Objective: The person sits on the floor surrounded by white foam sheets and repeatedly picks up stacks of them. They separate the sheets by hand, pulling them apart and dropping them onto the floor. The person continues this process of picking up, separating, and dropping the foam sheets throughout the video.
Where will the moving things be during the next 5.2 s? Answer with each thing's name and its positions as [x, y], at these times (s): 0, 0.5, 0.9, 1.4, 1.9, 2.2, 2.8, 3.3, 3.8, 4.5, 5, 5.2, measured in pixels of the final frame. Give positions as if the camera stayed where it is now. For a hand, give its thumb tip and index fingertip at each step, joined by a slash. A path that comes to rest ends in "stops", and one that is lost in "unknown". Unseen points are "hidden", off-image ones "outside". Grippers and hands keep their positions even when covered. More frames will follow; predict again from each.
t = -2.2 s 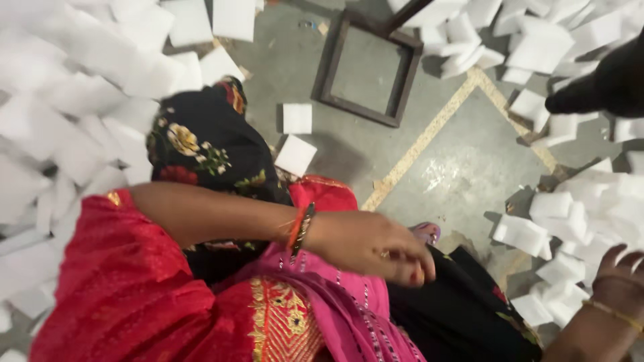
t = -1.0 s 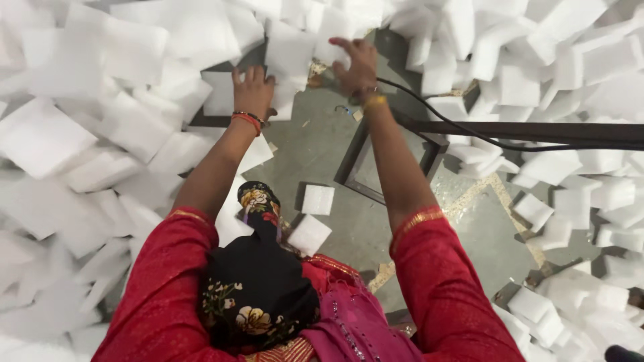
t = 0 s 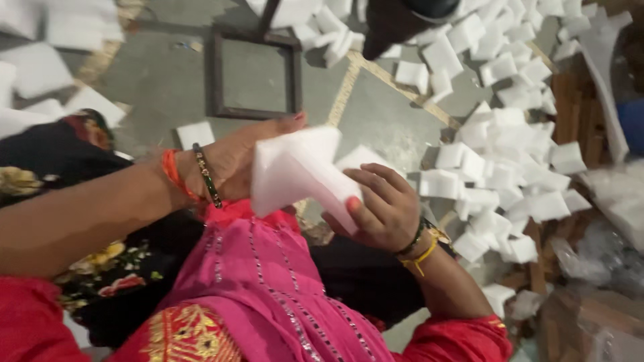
flat white foam square: [287, 161] [313, 150] [313, 152] [319, 147] [338, 83] [338, 86] [308, 150] [304, 163] [297, 161] [302, 161] [317, 138] [340, 116]
L-shaped white foam piece: [337, 183] [363, 163] [355, 166] [354, 160] [372, 104] [371, 104] [348, 158] [344, 180] [339, 171] [347, 164] [356, 138] [371, 121]
left hand: [289, 114]/[328, 141] [317, 157]/[314, 97] [318, 159]/[319, 104] [309, 151]/[324, 96] [322, 43]/[340, 36] [322, 40]/[345, 26] [304, 149]/[312, 101] [307, 169]/[314, 131] [307, 169]/[309, 120] [319, 207]/[309, 124] [291, 107]/[322, 93] [329, 74]/[357, 75]
right hand: [332, 209]/[353, 187] [352, 204]/[413, 148] [343, 210]/[408, 156] [337, 200]/[402, 152] [383, 116]/[406, 76] [386, 112]/[408, 78] [334, 199]/[389, 149] [319, 220]/[385, 171] [322, 214]/[384, 159] [337, 200]/[388, 148] [364, 142]/[390, 113] [384, 109]/[398, 94]

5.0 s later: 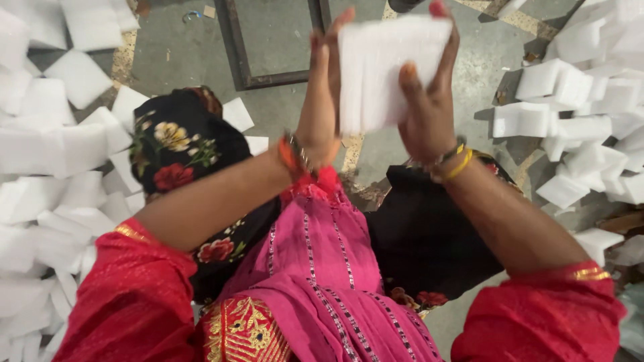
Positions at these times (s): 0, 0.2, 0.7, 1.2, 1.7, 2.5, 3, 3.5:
flat white foam square: [349, 80] [378, 45] [375, 57] [332, 119] [324, 143] [329, 131] [313, 140] [311, 180]
L-shaped white foam piece: [397, 70] [418, 43] [420, 58] [377, 116] [375, 146] [371, 128] [359, 141] [364, 173]
left hand: [308, 48]/[349, 19] outside [362, 16]/[388, 16] [314, 120]/[343, 84] [297, 182]/[340, 151] [314, 119]/[343, 95] [350, 184]/[344, 95] [329, 201]/[333, 190]
right hand: [407, 74]/[444, 26] [435, 22]/outside [451, 38]/[471, 10] [385, 139]/[423, 101] [376, 202]/[422, 166] [378, 140]/[416, 98] [407, 134]/[398, 123] [394, 208]/[400, 198]

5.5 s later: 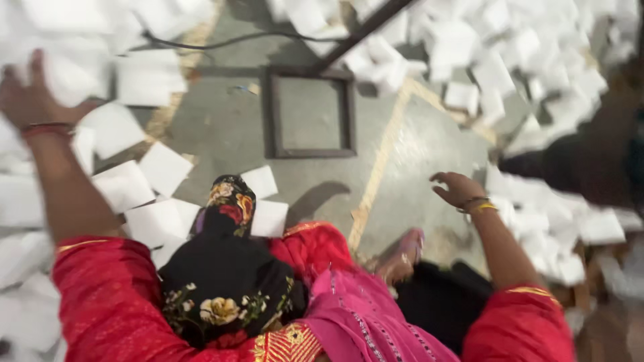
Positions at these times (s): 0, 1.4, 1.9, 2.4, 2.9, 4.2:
flat white foam square: hidden [286, 175] [379, 282] [368, 309] [385, 297] [381, 265]
L-shaped white foam piece: hidden [370, 259] [429, 229] [392, 244] [393, 261] [476, 346]
left hand: [105, 99]/[51, 51] [259, 162]/[255, 139] [366, 269]/[370, 242] [368, 274]/[363, 251] [373, 308]/[373, 270] [371, 284]/[369, 252]
right hand: [433, 186]/[432, 176] [386, 258]/[373, 236] [434, 264]/[435, 241] [399, 278]/[405, 242] [405, 329]/[393, 289] [508, 321]/[519, 314]

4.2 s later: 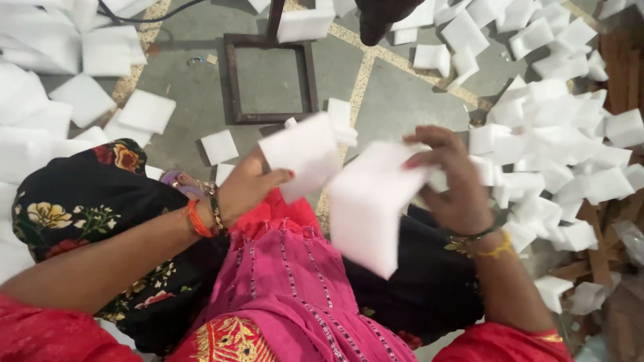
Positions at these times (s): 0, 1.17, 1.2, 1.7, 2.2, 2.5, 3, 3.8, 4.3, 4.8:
flat white foam square: [301, 156] [297, 119] [295, 116] [299, 178] [288, 179] [306, 125] [310, 144] [323, 129] [357, 84] [331, 110]
L-shaped white foam piece: [374, 201] [427, 128] [434, 125] [365, 180] [364, 183] [368, 129] [363, 153] [366, 135] [392, 98] [373, 121]
left hand: [289, 173]/[290, 145] [279, 100]/[271, 97] [276, 97]/[265, 96] [295, 140]/[317, 159] [282, 155]/[317, 176] [308, 135]/[319, 89] [310, 151]/[309, 102] [295, 109]/[325, 84] [332, 43]/[356, 22] [304, 89]/[329, 59]
right hand: [412, 176]/[407, 153] [408, 155]/[478, 115] [410, 154]/[482, 115] [348, 215]/[341, 225] [350, 214]/[341, 242] [336, 192]/[431, 114] [334, 203]/[418, 136] [351, 175]/[407, 115] [406, 94]/[431, 54] [357, 152]/[413, 94]

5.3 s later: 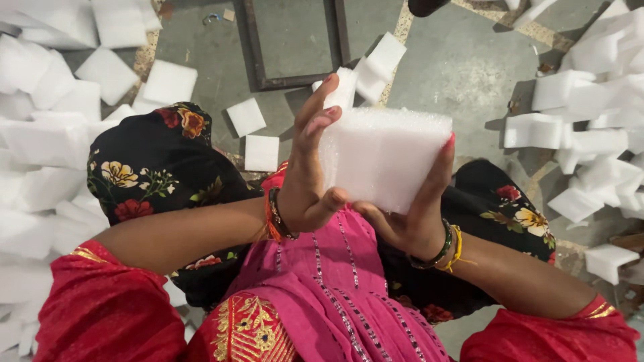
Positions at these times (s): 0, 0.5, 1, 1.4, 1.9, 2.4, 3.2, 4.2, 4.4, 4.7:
flat white foam square: [330, 156] [343, 147] [348, 107] [346, 129] [386, 63] [382, 63] [332, 166] [405, 99] hidden hidden
L-shaped white foam piece: [390, 159] [404, 145] [408, 106] [401, 133] [435, 67] [427, 67] [379, 168] [446, 96] hidden hidden
left hand: [346, 189]/[327, 110] [360, 231]/[353, 96] [367, 175]/[347, 43] [357, 170]/[359, 64] [354, 10]/outside [364, 19]/[398, 16] [307, 203]/[345, 159] [330, 144]/[324, 84] [285, 112]/[274, 58] [278, 84]/[263, 50]
right hand: [357, 203]/[452, 142] [383, 205]/[469, 113] [394, 181]/[486, 88] [381, 183]/[451, 126] [427, 74]/[491, 26] [434, 75]/[464, 30] [365, 225]/[410, 198] [464, 136]/[487, 103] [584, 72]/[609, 26] [424, 102]/[444, 72]

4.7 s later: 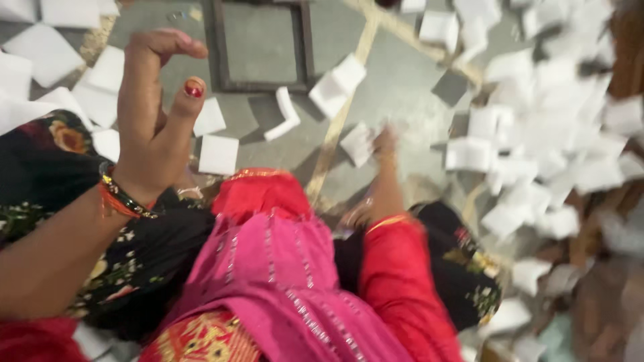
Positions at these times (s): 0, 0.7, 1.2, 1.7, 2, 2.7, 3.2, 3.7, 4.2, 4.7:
flat white foam square: [358, 144] [343, 118] [326, 111] [326, 203] [301, 168] [309, 125] [304, 134] [302, 146] [337, 109] [345, 71]
L-shaped white foam piece: [337, 85] [337, 85] [337, 85] [337, 133] [331, 221] [346, 161] [363, 152] [357, 173] [360, 137] [384, 98]
left hand: [201, 81]/[192, 46] [221, 92]/[221, 87] [255, 133]/[257, 125] [310, 211]/[310, 181] [289, 180]/[298, 159] [298, 123]/[337, 130] [303, 138]/[311, 88] [306, 153]/[307, 95] [310, 100]/[344, 62] [312, 10]/[371, 10]
right hand: [363, 141]/[382, 118] [345, 119]/[337, 115] [329, 104]/[337, 117] [367, 199]/[374, 172] [379, 209]/[379, 190] [330, 202]/[382, 141] [330, 192]/[409, 144] [319, 215]/[404, 163] [359, 155]/[395, 114] [402, 96]/[432, 57]

